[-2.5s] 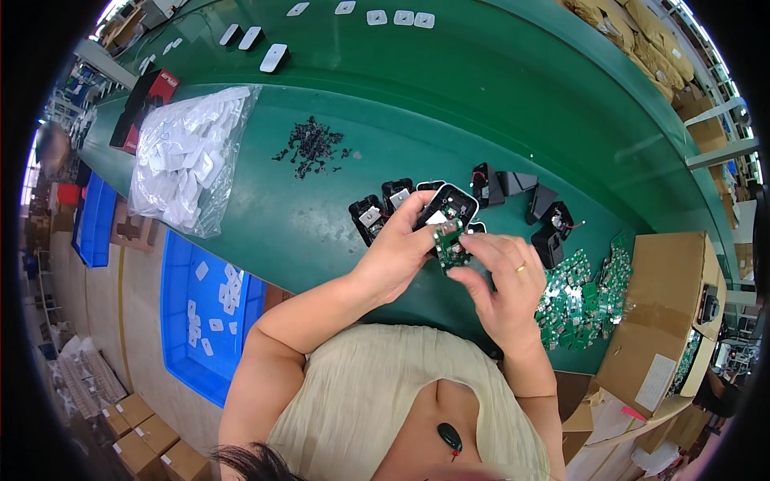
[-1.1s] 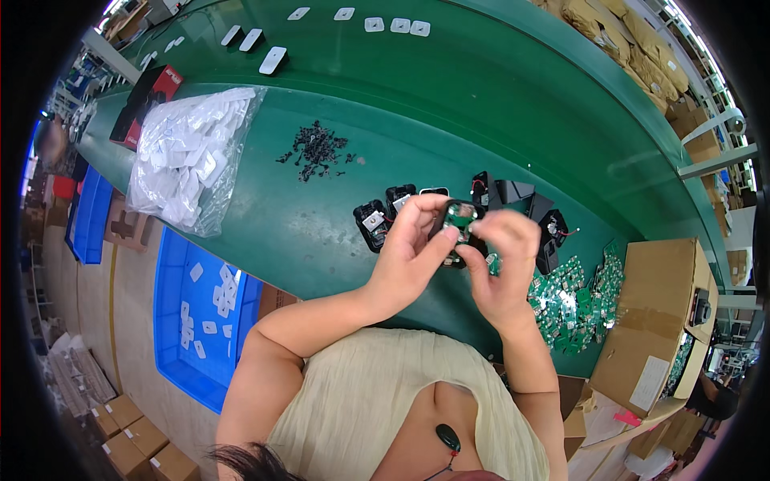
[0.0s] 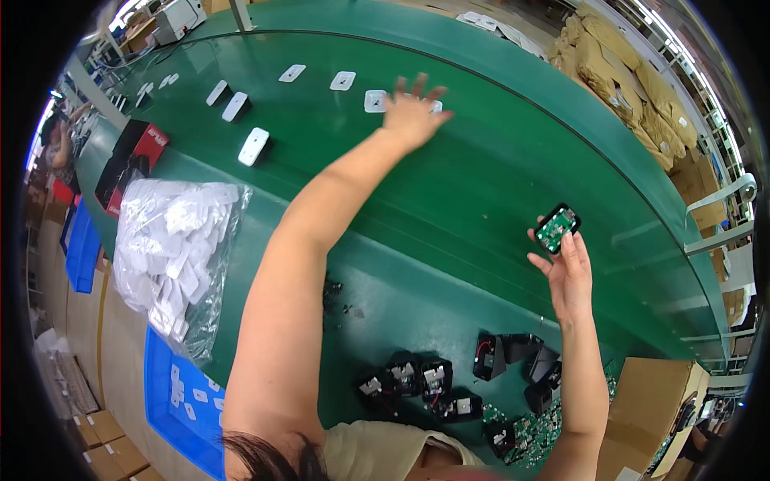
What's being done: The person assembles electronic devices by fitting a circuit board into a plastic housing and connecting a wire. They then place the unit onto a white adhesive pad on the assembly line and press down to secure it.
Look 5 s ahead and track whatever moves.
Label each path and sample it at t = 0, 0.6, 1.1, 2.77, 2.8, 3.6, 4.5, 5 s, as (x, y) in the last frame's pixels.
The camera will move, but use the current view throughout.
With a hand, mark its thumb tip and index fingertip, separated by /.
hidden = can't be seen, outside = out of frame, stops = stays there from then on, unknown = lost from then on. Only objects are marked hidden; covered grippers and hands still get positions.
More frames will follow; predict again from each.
black plastic housing: (557, 228) (540, 246) (530, 241) (374, 152) (366, 151) (337, 143) stops
green circuit board: (557, 228) (539, 245) hidden hidden hidden hidden hidden hidden
white rectangular pad: (441, 208) (441, 208) (492, 216) (370, 144) (364, 143) (329, 135) stops
white rectangular pad: (434, 107) (434, 107) (434, 107) (434, 107) (434, 107) hidden (502, 245) (488, 241)
white rectangular pad: (375, 101) (472, 154) (467, 151) (467, 151) (467, 151) (578, 241) (611, 318) (611, 318)
black plastic housing: (520, 348) (520, 348) (520, 348) (520, 348) (520, 348) (520, 348) (514, 337) (557, 372)
left hand: (449, 116)/(441, 90) (435, 167)/(458, 149) (462, 215)/(498, 215) (371, 141)/(365, 154) (358, 138)/(352, 153) (427, 128)/(456, 123) (472, 245)/(493, 223) (518, 351)/(533, 368)
right hand: (569, 232)/(558, 216) (555, 236)/(545, 232) (536, 254)/(540, 226) (519, 201)/(519, 194) (519, 201)/(519, 195) (562, 266)/(563, 243) (526, 314)/(529, 313) (565, 375)/(558, 369)

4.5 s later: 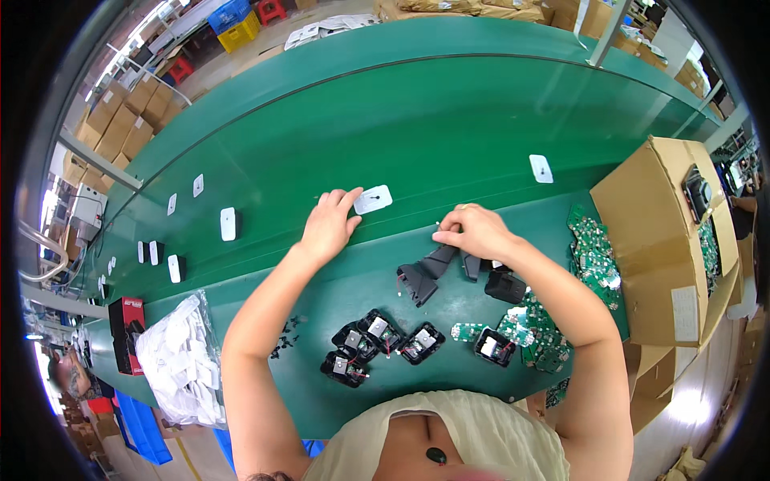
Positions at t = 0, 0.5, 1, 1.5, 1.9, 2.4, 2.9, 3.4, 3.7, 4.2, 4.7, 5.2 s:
white rectangular pad: (373, 200) (343, 211) stops
black plastic housing: (439, 259) (415, 267) (415, 391) (399, 377) (413, 371) (424, 373) (414, 378) (394, 372) (398, 372) (402, 383) (393, 386) (388, 379)
green circuit board: hidden hidden hidden hidden hidden (556, 221) (444, 357) (438, 333) (433, 349) (416, 363) (412, 368) (415, 362)
left hand: (357, 218)/(358, 190) (364, 275)/(430, 276) (408, 367)/(439, 351) (383, 375)/(398, 348) (400, 372)/(411, 342) (409, 372)/(429, 340) (400, 378)/(414, 339) (378, 359)/(396, 335) (381, 358)/(398, 336) (384, 360)/(403, 339) (415, 371)/(403, 347) (411, 365)/(398, 344)
right hand: (437, 233)/(447, 229) (455, 261)/(444, 261) (434, 375)/(426, 372) (554, 253)/(561, 239) (569, 195)/(578, 190) (553, 222)/(562, 216) (460, 366)/(448, 350) (461, 338)/(453, 323) (455, 352)/(447, 338) (442, 364)/(433, 350) (432, 361)/(428, 348) (432, 350)/(428, 349)

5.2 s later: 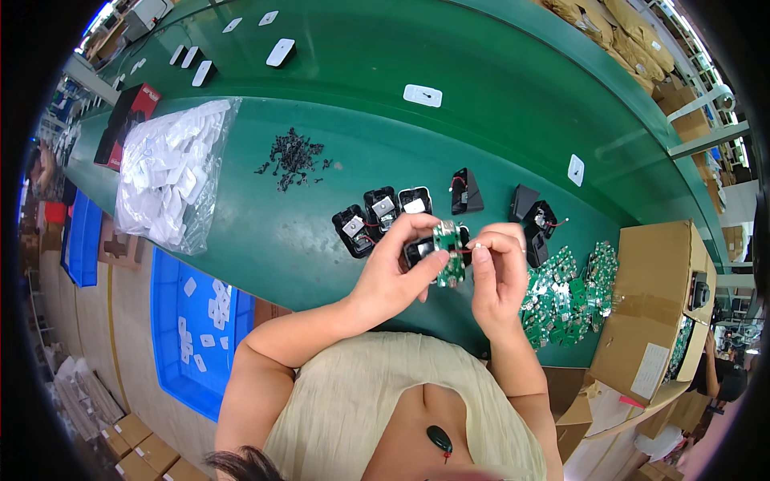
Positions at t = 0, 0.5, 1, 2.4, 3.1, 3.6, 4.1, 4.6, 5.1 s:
black plastic housing: (421, 254) (424, 261) (422, 264) (420, 257) (424, 259) (425, 261) (419, 251) (420, 236) (425, 238)
green circuit board: (449, 254) (449, 256) (448, 251) (442, 240) (447, 244) (448, 244) (443, 237) (442, 252) (446, 248)
left hand: (446, 253)/(441, 228) (439, 258)/(445, 234) (442, 260)/(444, 230) (435, 251)/(433, 221) (442, 256)/(442, 222) (442, 257)/(443, 226) (434, 249)/(437, 225) (437, 240)/(436, 240) (439, 240)/(437, 235)
right hand: (476, 247)/(475, 244) (461, 275)/(466, 266) (465, 265)/(469, 256) (453, 253)/(457, 247) (461, 261)/(466, 249) (461, 267)/(463, 252) (453, 259)/(455, 248) (456, 253)/(459, 248) (462, 252)/(465, 249)

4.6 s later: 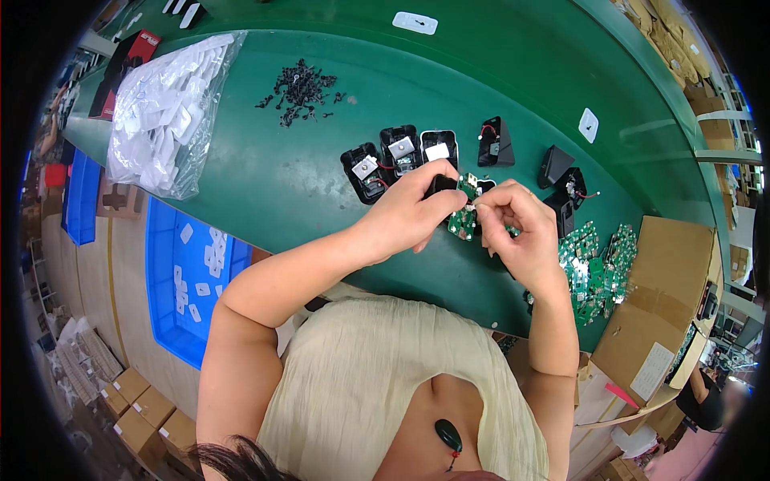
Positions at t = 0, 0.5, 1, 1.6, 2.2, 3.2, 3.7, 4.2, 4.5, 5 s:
white rectangular pad: (415, 23) (415, 23) (415, 23) (415, 23) (415, 23) (415, 23) (415, 23) (395, 16) (429, 33) (425, 30)
black plastic housing: (442, 188) (447, 191) (450, 192) (459, 197) (461, 183) (452, 175) (488, 101) (532, 39) (494, 28) (438, 22)
green circuit board: (466, 208) (471, 205) (474, 189) (484, 198) (449, 223) (455, 176) (513, 120) (544, 64) hidden hidden
left hand: (462, 194)/(460, 194) (463, 194)/(462, 189) (465, 190)/(465, 176) (442, 213)/(471, 168) (455, 187)/(470, 169) (453, 175)/(456, 150) (505, 120)/(509, 90) (389, 24)/outside (401, 38)/(429, 12) (406, 33)/(438, 11)
right hand: (480, 212)/(486, 206) (489, 212)/(495, 208) (485, 208)/(492, 205) (487, 216)/(502, 182) (450, 244)/(465, 219) (465, 201)/(497, 146) (515, 153)/(516, 88) (570, 53)/(547, 37) (508, 50)/(513, 22) (455, 41)/(456, 26)

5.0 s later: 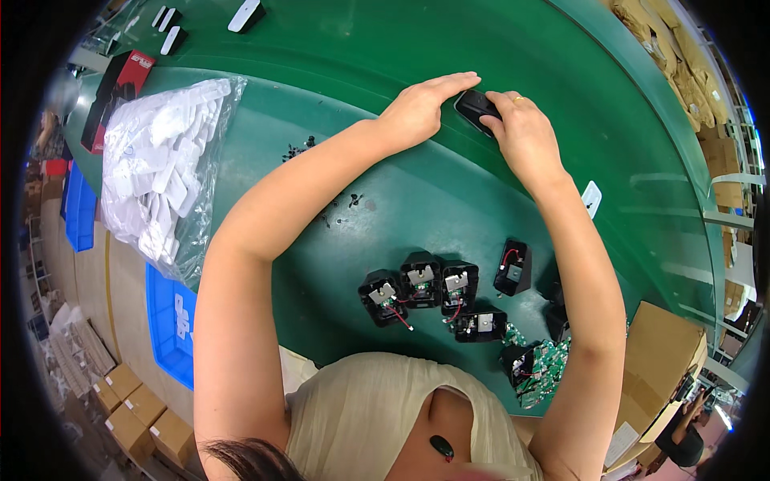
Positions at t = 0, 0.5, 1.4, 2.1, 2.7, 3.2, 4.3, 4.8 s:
white rectangular pad: (458, 106) (468, 104) (490, 101) (495, 113) stops
white rectangular pad: (591, 198) (591, 198) (591, 198) (576, 190) (617, 254) stops
black plastic housing: (479, 111) (466, 109) (502, 88) (505, 132) stops
black plastic housing: (568, 283) (568, 283) (568, 283) (568, 283) (574, 288) (583, 309) (522, 369) (514, 394)
left hand: (435, 98)/(475, 76) (422, 105)/(466, 88) (475, 90)/(463, 79) (432, 59)/(416, 62) (462, 230)/(466, 214) (528, 311)/(560, 261) (492, 365)/(508, 317) (478, 385)/(508, 341)
right hand: (489, 118)/(493, 97) (485, 118)/(479, 93) (483, 81)/(483, 64) (550, 193)/(582, 188) (553, 283)/(565, 239) (574, 278)/(575, 255) (545, 368)/(569, 355) (507, 371)/(517, 377)

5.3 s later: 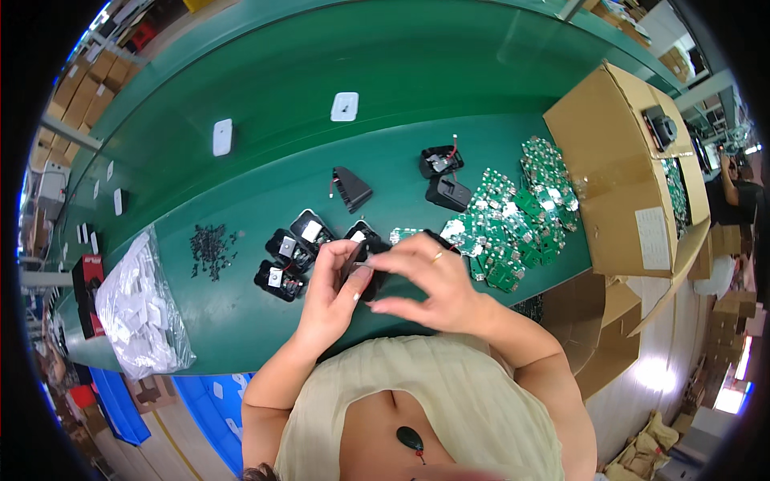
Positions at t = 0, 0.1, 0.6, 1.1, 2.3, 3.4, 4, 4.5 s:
black plastic housing: (366, 268) (365, 269) (345, 279) (355, 268) (380, 248) (363, 265) (368, 265) (370, 265)
left hand: (366, 267)/(358, 242) (370, 270)/(362, 250) (350, 264)/(352, 264) (354, 257)/(355, 257) (369, 260)/(364, 236) (366, 270)/(348, 247) (365, 276)/(342, 247) (365, 276)/(342, 247)
right hand: (377, 298)/(378, 260) (375, 297)/(373, 278) (491, 199)/(495, 183) (506, 192)/(520, 180) (393, 257)/(404, 254) (397, 267)/(387, 259) (393, 263)/(387, 259) (398, 268)/(384, 261)

